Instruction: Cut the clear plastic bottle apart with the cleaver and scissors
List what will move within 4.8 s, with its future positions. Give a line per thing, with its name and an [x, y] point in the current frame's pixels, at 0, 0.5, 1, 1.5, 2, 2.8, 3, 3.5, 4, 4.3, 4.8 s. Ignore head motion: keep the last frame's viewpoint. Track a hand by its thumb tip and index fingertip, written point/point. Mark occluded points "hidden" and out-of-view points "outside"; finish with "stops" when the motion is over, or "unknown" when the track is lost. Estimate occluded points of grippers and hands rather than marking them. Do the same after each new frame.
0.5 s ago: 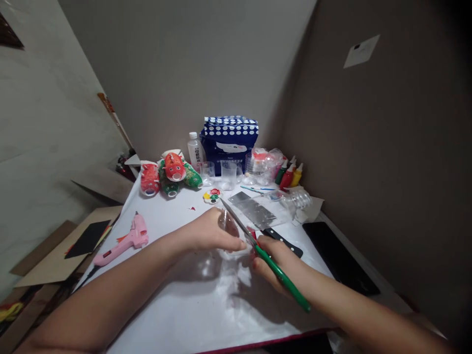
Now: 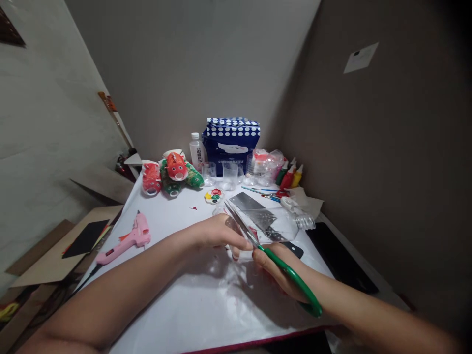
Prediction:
red and green scissors: [258, 247] [260, 247] [260, 255] [251, 255] stops
clear plastic bottle dome piece: [227, 226] [223, 215] [220, 205] [223, 207] [239, 188] [231, 164] stops
clear plastic bottle cup-shaped section: hidden hidden hidden hidden hidden [247, 182] [249, 184] [255, 195] [233, 216] [227, 207] [232, 213]
clear plastic bottle offcut: [286, 219] [259, 298] hidden hidden hidden hidden hidden hidden hidden hidden hidden
crumpled white tissue: [308, 206] [308, 206] [308, 206] [308, 206] [308, 206] [308, 206] [308, 206] [308, 206] [308, 206] [295, 200] [307, 189]
right hand: [247, 251]/[260, 274] [253, 245]/[272, 287] [271, 264]/[272, 259] [240, 224]/[233, 217] [248, 191]/[242, 196] [246, 162]/[242, 159] [249, 189]/[248, 176] [249, 202]/[252, 181] [253, 228]/[243, 198] [283, 194]/[283, 188] [302, 169]/[303, 174]

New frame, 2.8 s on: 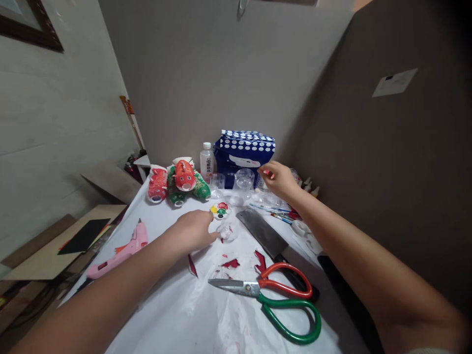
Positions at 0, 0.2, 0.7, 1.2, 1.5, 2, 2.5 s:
clear plastic bottle cup-shaped section: [258, 200] [260, 202] [268, 219] [245, 245] [239, 234] [244, 239] [249, 254]
crumpled white tissue: [304, 231] [304, 231] [304, 231] [304, 231] [310, 226] [327, 218] [302, 224]
left hand: [218, 233]/[212, 224] [218, 232]/[212, 223] [241, 240]/[231, 219] [261, 264]/[260, 234] [254, 251]/[249, 221] [252, 259]/[250, 220] [256, 272]/[255, 234]
right hand: [260, 178]/[255, 174] [260, 207]/[259, 192] [261, 225]/[266, 202] [266, 261]/[256, 223] [297, 217]/[297, 210] [324, 195]/[323, 200] [304, 207]/[319, 208]

